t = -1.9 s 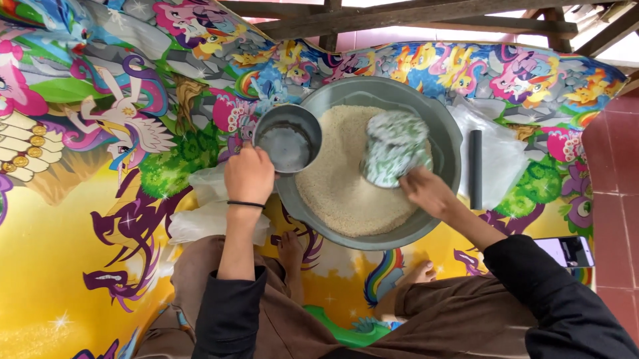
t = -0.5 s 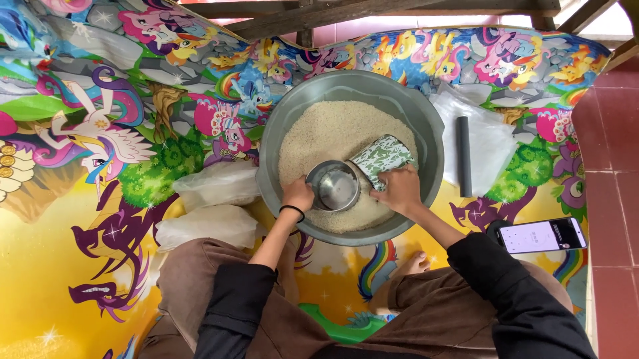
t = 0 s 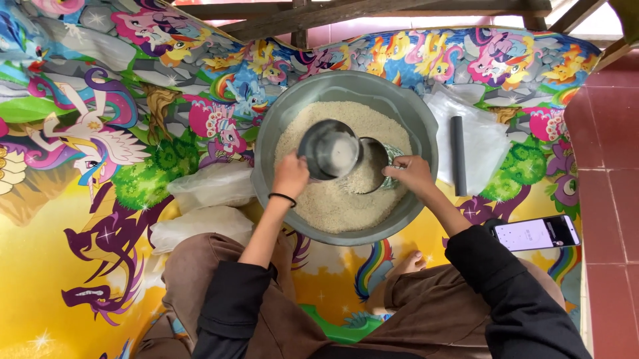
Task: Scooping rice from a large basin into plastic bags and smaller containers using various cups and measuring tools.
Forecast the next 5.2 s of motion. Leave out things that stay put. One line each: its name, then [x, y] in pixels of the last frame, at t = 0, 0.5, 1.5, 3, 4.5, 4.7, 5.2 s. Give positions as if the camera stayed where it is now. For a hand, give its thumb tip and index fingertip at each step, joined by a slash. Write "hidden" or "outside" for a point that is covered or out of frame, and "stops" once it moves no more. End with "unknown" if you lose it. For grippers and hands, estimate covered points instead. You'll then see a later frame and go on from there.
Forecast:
green and white marbled enamel mug: [371, 166] [386, 150] [409, 127] [368, 105] [333, 108] [333, 103] [328, 101]
small steel measuring cup: [329, 150] [296, 144] [312, 177] [316, 184] stops
left hand: [303, 158]/[301, 156] [279, 157]/[277, 161] [290, 183]/[283, 177] [307, 108]/[303, 115] [278, 88]/[301, 95] [280, 87]/[308, 94] [285, 84]/[309, 93]
right hand: [385, 169]/[402, 176] [407, 157]/[413, 166] [430, 141]/[436, 152] [391, 117]/[401, 134] [381, 97]/[362, 103] [387, 101]/[374, 101] [381, 102]/[378, 93]

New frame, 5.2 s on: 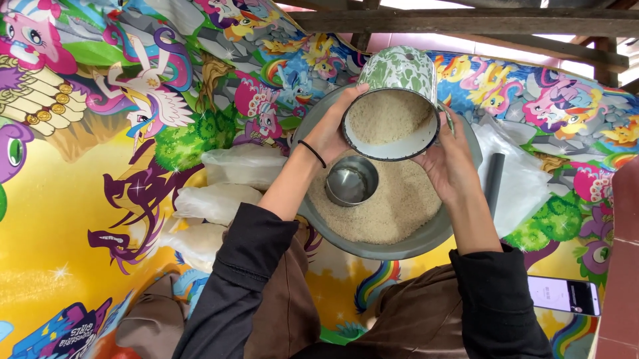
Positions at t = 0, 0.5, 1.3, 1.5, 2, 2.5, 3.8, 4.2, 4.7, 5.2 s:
green and white marbled enamel mug: [393, 103] [391, 96] [393, 89] [393, 88] [394, 85] stops
left hand: [362, 77]/[374, 91] [355, 79]/[367, 87] [353, 86]/[358, 70] [353, 89]/[360, 69] [357, 91]/[365, 67] [359, 92]/[365, 68] [360, 96]/[365, 66] stops

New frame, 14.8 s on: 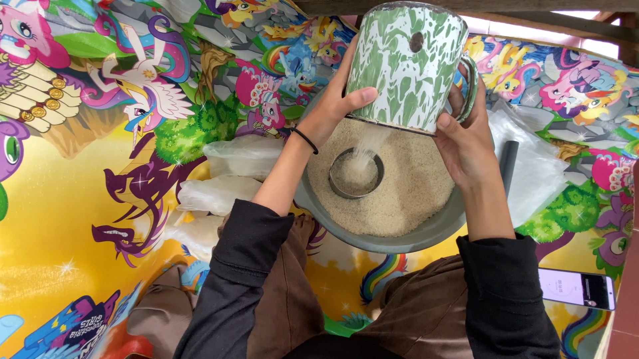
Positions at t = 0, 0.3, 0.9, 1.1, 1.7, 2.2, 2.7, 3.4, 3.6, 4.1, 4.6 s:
green and white marbled enamel mug: [406, 67] [406, 68] [407, 73] [408, 74] [410, 80] [404, 80] [392, 101] [396, 87] [387, 96] [398, 103] [403, 112]
left hand: [372, 97]/[359, 36] [371, 98]/[359, 35] [372, 107]/[361, 30] [375, 111]/[362, 29] [378, 119]/[364, 26] [372, 106]/[363, 33] [381, 95]/[368, 53] [345, 56]/[366, 61] [355, 77]/[364, 64] [368, 141]/[369, 51] [373, 164]/[374, 53]
right hand: [438, 122]/[460, 65] [437, 123]/[461, 65] [438, 128]/[465, 62] [436, 130]/[467, 61] [437, 133]/[470, 58] [431, 134]/[464, 64] [399, 146]/[448, 103] [412, 138]/[407, 137] [414, 135]/[410, 139] [418, 147]/[470, 78] [417, 162]/[452, 87]

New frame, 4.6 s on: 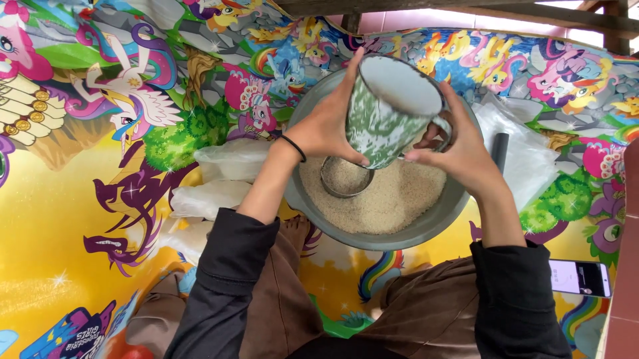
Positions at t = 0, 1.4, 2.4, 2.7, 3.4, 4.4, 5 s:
green and white marbled enamel mug: [392, 110] [419, 160] [415, 133] [411, 150] [411, 160] stops
left hand: [364, 162]/[361, 51] [336, 149]/[331, 123] [331, 150]/[323, 130] [332, 151]/[324, 131] [331, 152]/[323, 133] [336, 156]/[327, 137] [343, 158]/[334, 138]
right hand: [408, 160]/[441, 83] [422, 148]/[433, 131] [411, 160]/[391, 143] [404, 172]/[388, 157] [407, 187]/[390, 161] [412, 184]/[390, 159] [416, 170]/[398, 155]

